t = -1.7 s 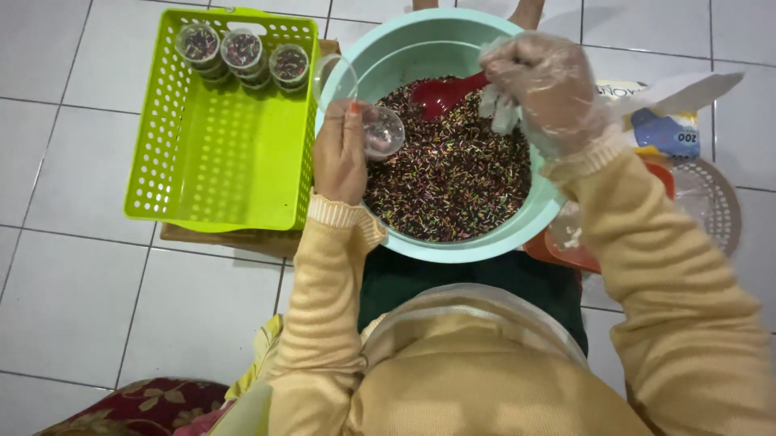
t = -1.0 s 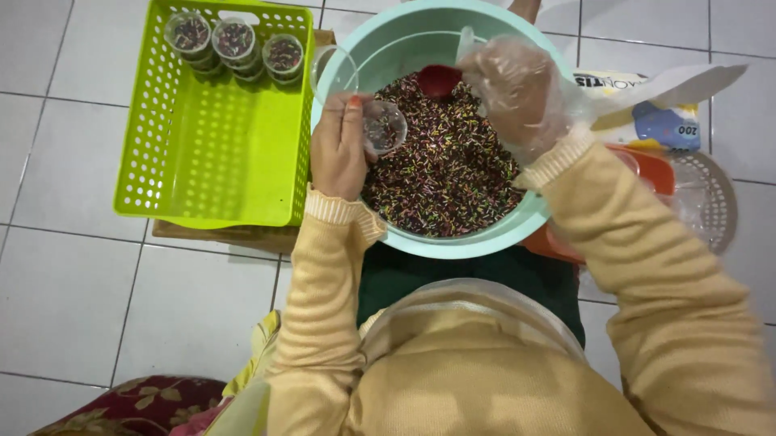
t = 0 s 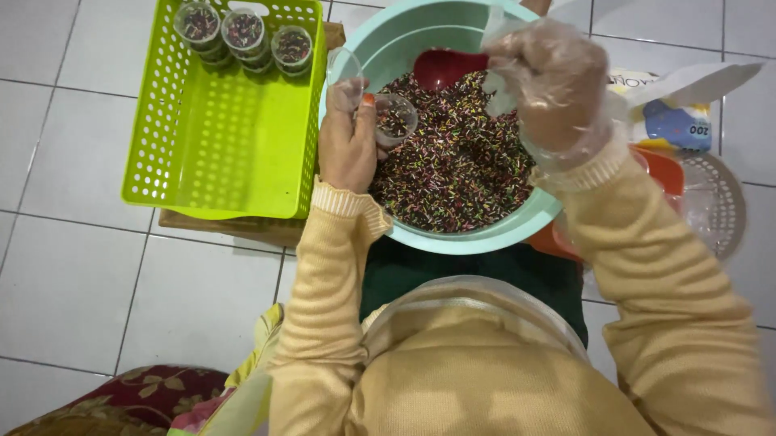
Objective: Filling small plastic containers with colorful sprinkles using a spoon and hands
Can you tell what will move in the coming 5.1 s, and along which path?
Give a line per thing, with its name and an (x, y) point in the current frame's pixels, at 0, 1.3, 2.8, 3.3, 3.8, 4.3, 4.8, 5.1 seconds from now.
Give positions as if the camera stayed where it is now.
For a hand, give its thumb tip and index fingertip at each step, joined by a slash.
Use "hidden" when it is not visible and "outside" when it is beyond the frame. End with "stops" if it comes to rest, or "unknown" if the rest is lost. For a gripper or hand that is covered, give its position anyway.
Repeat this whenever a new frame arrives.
red plastic spoon: (449, 65) (450, 83) hidden hidden (490, 119) (497, 124) (483, 115) (503, 115)
small clear cup with hinged lid: (389, 119) (392, 116) (392, 113) (394, 117) (409, 123) (415, 135) stops
left hand: (367, 98)/(367, 85) (370, 98)/(369, 86) (374, 97)/(365, 82) (375, 98)/(370, 88) (393, 109)/(390, 96) (400, 122)/(394, 105) (403, 120)/(393, 101) (403, 121)/(395, 109)
right hand: (501, 47)/(521, 81) (498, 69)/(492, 70) unknown

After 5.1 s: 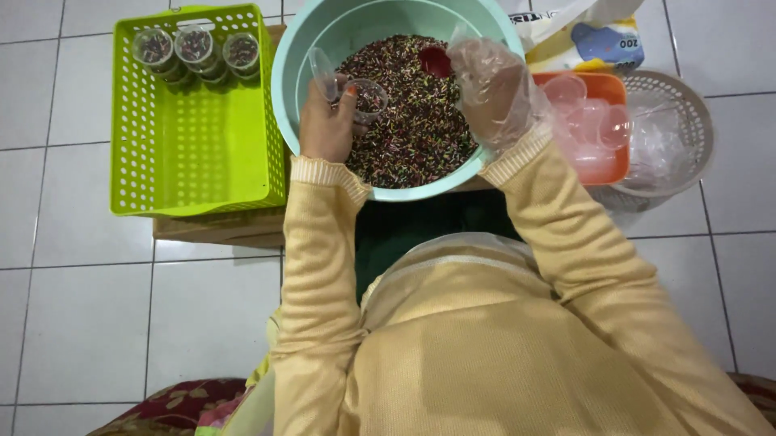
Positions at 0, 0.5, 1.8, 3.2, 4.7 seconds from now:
red plastic spoon: (438, 61) (433, 56) (420, 56) (422, 74) (418, 88)
small clear cup with hinged lid: (365, 102) (363, 97) (364, 95) (364, 93) (357, 87)
right hand: (464, 53)/(457, 47) (471, 29)/(466, 44) (464, 36)/(456, 43) (461, 48)/(448, 65) (440, 59)/(440, 81)

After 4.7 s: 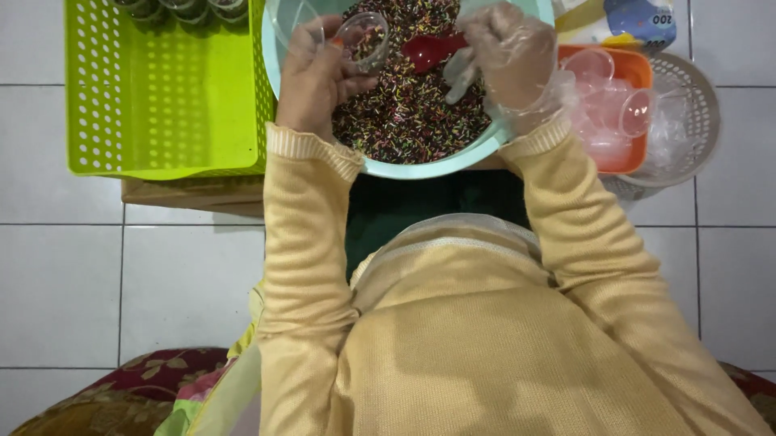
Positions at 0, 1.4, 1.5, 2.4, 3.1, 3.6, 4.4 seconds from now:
red plastic spoon: (433, 50) (427, 25) (429, 4) (429, 38) (424, 47) (442, 14) (424, 47)
right hand: (462, 16)/(459, 43) (480, 6)/(468, 8) (489, 4)/(481, 0) (479, 10)/(472, 35) (461, 28)/(444, 31) outside/(483, 4) (448, 14)/(456, 46)

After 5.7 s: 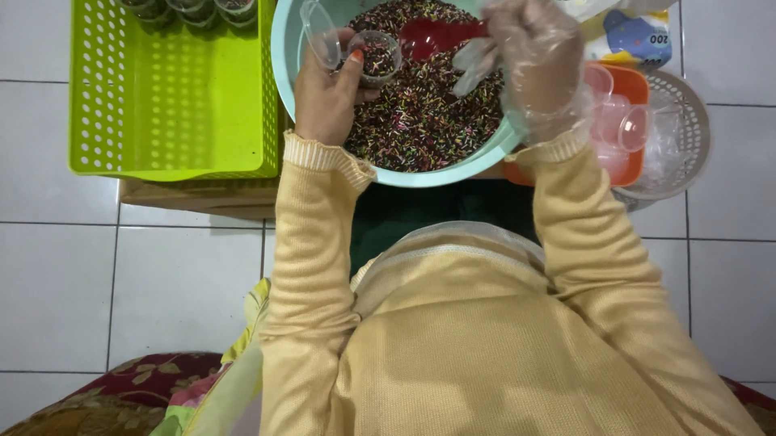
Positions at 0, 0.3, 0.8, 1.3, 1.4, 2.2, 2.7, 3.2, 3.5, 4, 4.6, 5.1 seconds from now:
red plastic spoon: (439, 35) (428, 18) (427, 66) (437, 15) (426, 20) (442, 36) (431, 31) (435, 35) outside (422, 64) (432, 7) (423, 65)
right hand: (498, 11)/(485, 22) (502, 6)/(505, 34) (459, 35)/(456, 60) (505, 8)/outside (500, 15)/(504, 11) (485, 18)/(473, 10) (484, 39)/(468, 23) (488, 8)/(473, 17) (509, 4)/outside (450, 40)/(440, 47) (506, 5)/(500, 2) (452, 40)/(439, 51)

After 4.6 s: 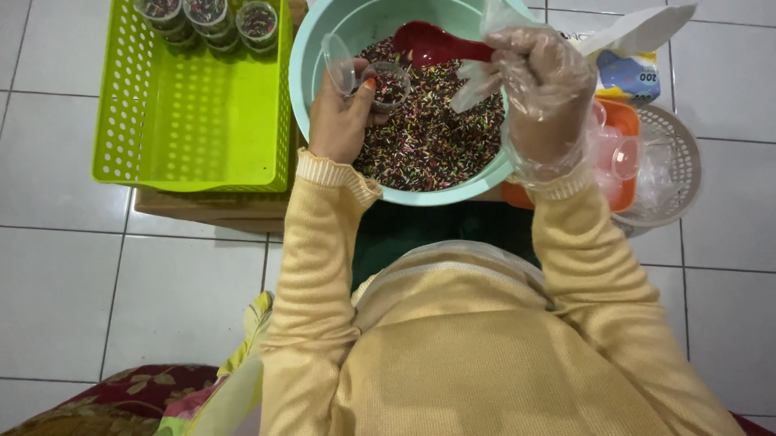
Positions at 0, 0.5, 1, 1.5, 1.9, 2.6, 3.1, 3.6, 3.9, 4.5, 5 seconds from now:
red plastic spoon: (438, 45) (428, 95) (445, 47) (426, 101) (446, 55) (434, 97) (431, 92) (440, 57) (422, 52) (438, 94) (429, 53)
right hand: (505, 45)/(499, 43) (455, 73)/(443, 83) (505, 43)/(497, 50) (475, 82)/(448, 83) (506, 37)/(498, 38) (448, 84)/(450, 82) (446, 99)/(442, 99) (492, 73)/(477, 66) (489, 86)/(520, 50) (476, 81)/(464, 79) (505, 69)/(525, 52)

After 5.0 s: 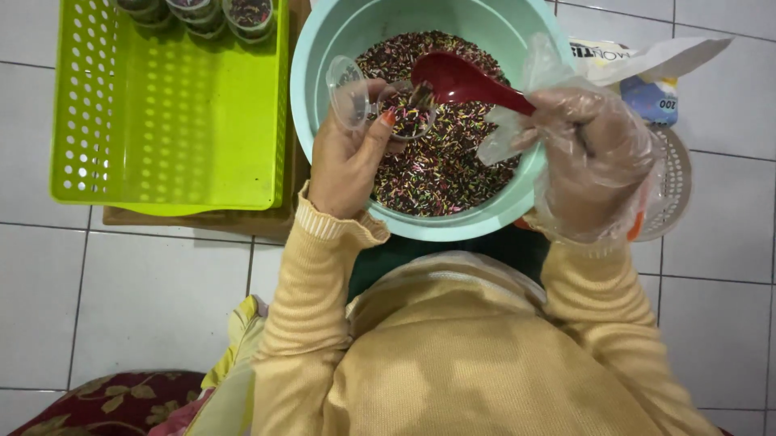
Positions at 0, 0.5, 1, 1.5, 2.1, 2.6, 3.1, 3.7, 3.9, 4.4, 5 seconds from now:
red plastic spoon: (466, 84) (455, 123) (467, 86) (467, 88) (487, 74) (463, 90) (475, 77) (455, 105) (454, 115) (458, 69) (453, 125)
left hand: (389, 116)/(386, 89) (390, 114)/(388, 89) (388, 110)/(388, 88) (391, 112)/(392, 81) (386, 111)/(385, 80) (389, 113)/(388, 79) (382, 112)/(381, 79) (379, 110)/(379, 77) (383, 109)/(384, 76) (379, 109)/(383, 77) (375, 105)/(383, 71)
right hand: (549, 108)/(587, 107) (485, 108)/(475, 107) (558, 93)/(560, 87) (531, 99)/(539, 118) (560, 84)/(555, 77) (499, 92)/(501, 106) (520, 88)/(506, 82) (487, 96)/(478, 100) (477, 99)/(469, 102) (516, 120)/(499, 121) (474, 116)/(475, 118)

